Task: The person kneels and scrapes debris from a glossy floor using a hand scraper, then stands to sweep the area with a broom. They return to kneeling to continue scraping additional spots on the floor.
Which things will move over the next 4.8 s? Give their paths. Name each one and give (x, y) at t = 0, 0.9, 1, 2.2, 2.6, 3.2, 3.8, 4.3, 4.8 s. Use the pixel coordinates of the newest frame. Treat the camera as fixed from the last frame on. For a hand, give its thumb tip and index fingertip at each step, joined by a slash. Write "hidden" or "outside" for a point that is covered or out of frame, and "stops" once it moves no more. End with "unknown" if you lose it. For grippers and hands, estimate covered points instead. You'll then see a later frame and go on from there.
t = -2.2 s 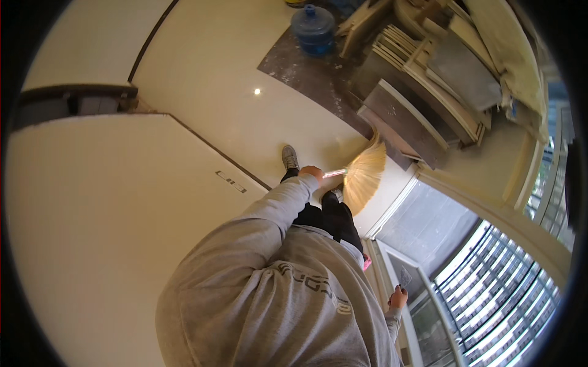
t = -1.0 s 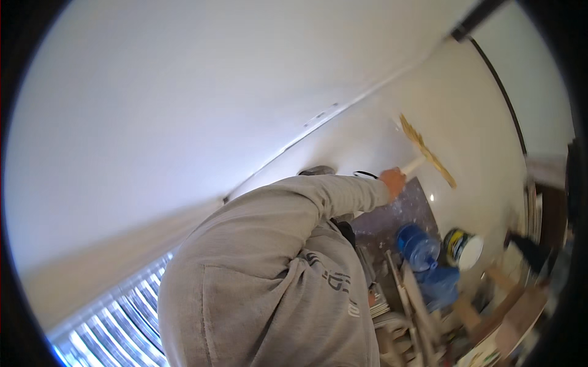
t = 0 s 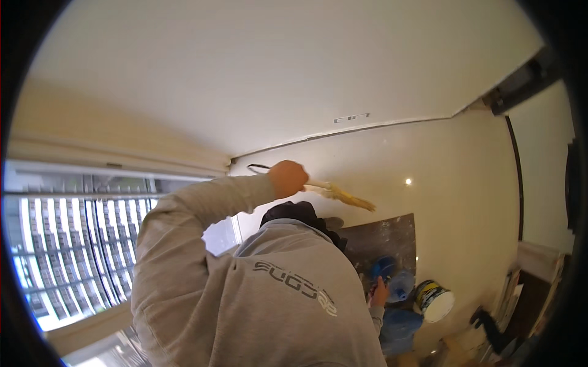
straw broom with white handle: (329, 189) (234, 196) (233, 198) (433, 188) (485, 195) (420, 185) (344, 174) (348, 169) (422, 183)
metal scraper with black and yellow handle: (378, 283) (355, 282) (352, 281) (385, 297) (387, 293) (372, 274) (368, 274) (392, 295) (410, 298)
left hand: (304, 191)/(299, 183) (193, 206)/(199, 197) (198, 206)/(202, 199) (441, 179)/(439, 177) (455, 181)/(459, 177) (367, 158)/(372, 152) (322, 151)/(322, 146) (344, 158)/(340, 156) (421, 174)/(416, 172)
right hand: (380, 277)/(378, 282) (345, 285)/(345, 289) (343, 285)/(342, 289) (377, 299)/(375, 303) (379, 295)/(376, 298) (364, 278)/(363, 283) (361, 276)/(358, 280) (384, 295)/(381, 299) (401, 302)/(398, 306)

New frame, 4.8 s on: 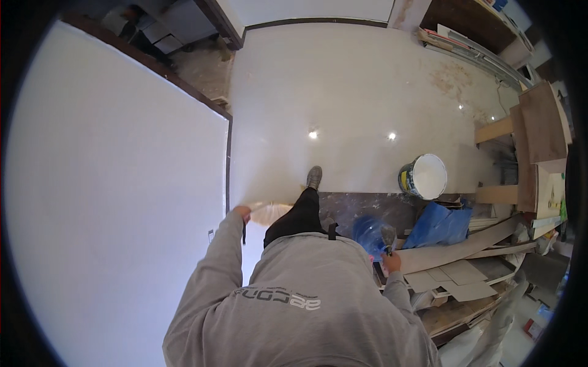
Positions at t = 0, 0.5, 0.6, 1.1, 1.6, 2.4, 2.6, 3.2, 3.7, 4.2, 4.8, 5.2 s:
straw broom with white handle: (266, 210) (315, 132) (315, 115) (303, 38) (238, 24) (318, 21) (352, 18) (324, 28) (323, 65) (405, 57) (456, 37) (438, 74)
metal scraper with black and yellow handle: (389, 241) (408, 220) (398, 212) (412, 155) (395, 113) (375, 116) (381, 144) (396, 180) (396, 185) (428, 166) (376, 177) (333, 187)
left hand: (256, 212)/(254, 216) (315, 123)/(311, 123) (310, 105)/(303, 104) (256, 49)/(252, 52) (225, 30)/(223, 32) (320, 30)/(317, 33) (323, 20)/(320, 23) (304, 19)/(296, 18) (332, 51)/(326, 52) (411, 41)/(407, 42) (435, 20)/(434, 22) (418, 25)/(416, 28)
right hand: (386, 255)/(390, 259) (395, 230)/(394, 235) (387, 221)/(388, 228) (407, 163)/(409, 168) (389, 122)/(393, 127) (365, 122)/(369, 129) (372, 152)/(375, 162) (386, 183)/(385, 189) (386, 185)/(387, 192) (419, 159)/(416, 169) (365, 170)/(358, 178) (323, 178)/(319, 184)

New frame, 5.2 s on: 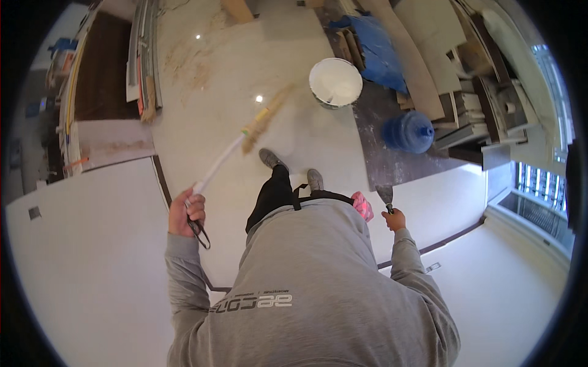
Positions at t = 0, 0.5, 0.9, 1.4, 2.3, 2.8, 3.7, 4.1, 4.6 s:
straw broom with white handle: (245, 135) (337, 159) (330, 147) (283, 123) (191, 69) (273, 161) (393, 183) (397, 177) (425, 175)
metal scraper with black and yellow handle: (387, 200) (387, 221) (386, 231) (367, 224) (322, 246) (326, 280) (318, 278) (326, 283) (391, 300)
left hand: (187, 189)/(193, 189) (305, 170)/(306, 176) (309, 155)/(307, 155) (236, 116)/(235, 115) (148, 90)/(147, 87) (225, 157)/(227, 146) (374, 178)/(370, 178) (390, 175)/(387, 171) (438, 184)/(438, 176)
right hand: (381, 212)/(387, 215) (380, 233)/(384, 237) (378, 243)/(381, 248) (354, 236)/(357, 245) (311, 255)/(316, 262) (315, 286)/(315, 290) (306, 276)/(302, 279) (317, 281)/(314, 286) (382, 302)/(381, 305)

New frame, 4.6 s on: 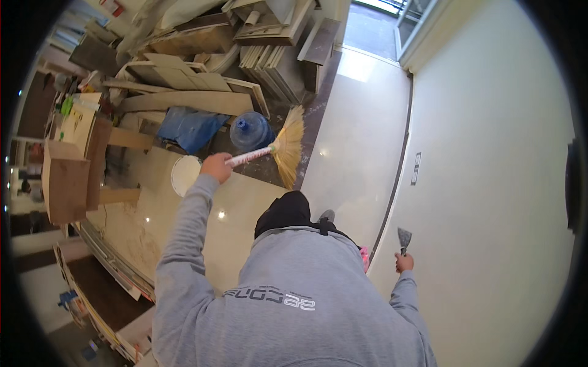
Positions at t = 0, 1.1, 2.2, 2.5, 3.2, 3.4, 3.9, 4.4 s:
straw broom with white handle: (273, 149) (273, 93) (282, 85) stops
metal scraper with black and yellow handle: (404, 243) (427, 176) (394, 44) (432, 58) outside outside (407, 11) (389, 7)
left hand: (233, 163)/(232, 158) (238, 74)/(232, 68) (316, 105)/(315, 108) (292, 27)/(290, 30) (370, 42)/(367, 46) (371, 36)/(367, 41) (375, 52)/(367, 56) (383, 51)/(377, 54)
right hand: (396, 254)/(400, 257) (420, 185)/(424, 191) (397, 47)/(401, 49) (426, 58)/(428, 61) outside outside (420, 13)/(418, 14) (403, 10)/(401, 12)

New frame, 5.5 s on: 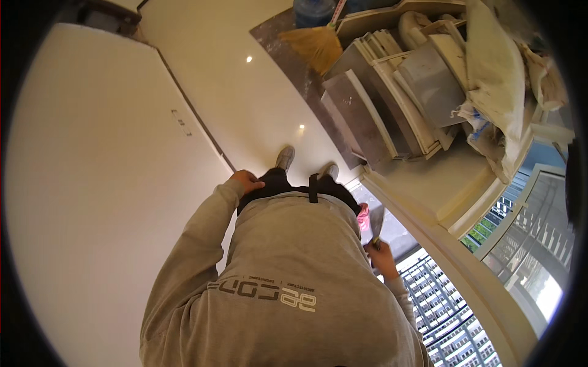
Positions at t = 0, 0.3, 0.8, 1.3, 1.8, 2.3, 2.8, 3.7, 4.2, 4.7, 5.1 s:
metal scraper with black and yellow handle: (376, 229) (341, 183) (334, 194) (302, 161) (298, 162) (294, 163) (313, 153) (298, 166) (306, 182) (298, 180) (296, 174)
left hand: (262, 184)/(255, 184) (271, 193)/(267, 194) (288, 248)/(285, 250) (276, 158)/(276, 160) (263, 120)/(263, 119) (251, 135)/(250, 134) (264, 125)/(263, 123) (260, 129)/(258, 127) unknown
right hand: (366, 244)/(365, 246) (345, 200)/(351, 197) (350, 211)/(353, 208) (301, 166)/(309, 165) (293, 169)/(293, 170) (293, 162)/(295, 165) (312, 152)/(313, 158) (298, 170)/(303, 175) (304, 181)/(310, 187) (299, 182)/(305, 183) (298, 178)/(303, 175)

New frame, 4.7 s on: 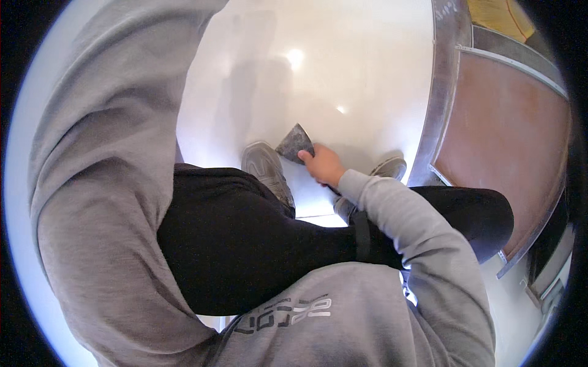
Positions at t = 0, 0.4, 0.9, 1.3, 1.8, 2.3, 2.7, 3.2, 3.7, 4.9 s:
metal scraper with black and yellow handle: (300, 150) (303, 134) (319, 99) (292, 20) (280, 31) (270, 44) (263, 49) (273, 40) (272, 32) (279, 13)
left hand: outside outside outside outside (266, 34)/(263, 45) (257, 43)/(265, 49) (262, 38)/(253, 55) (265, 27)/(261, 43) (260, 19)/(254, 34) (265, 2)/(258, 15)
right hand: (302, 156)/(311, 164) (306, 146)/(317, 144) (317, 96)/(320, 107) (294, 17)/(292, 28) (278, 31)/(272, 40) (277, 25)/(280, 36) (267, 39)/(265, 53) (284, 23)/(283, 41) (277, 17)/(284, 29) outside/(284, 12)

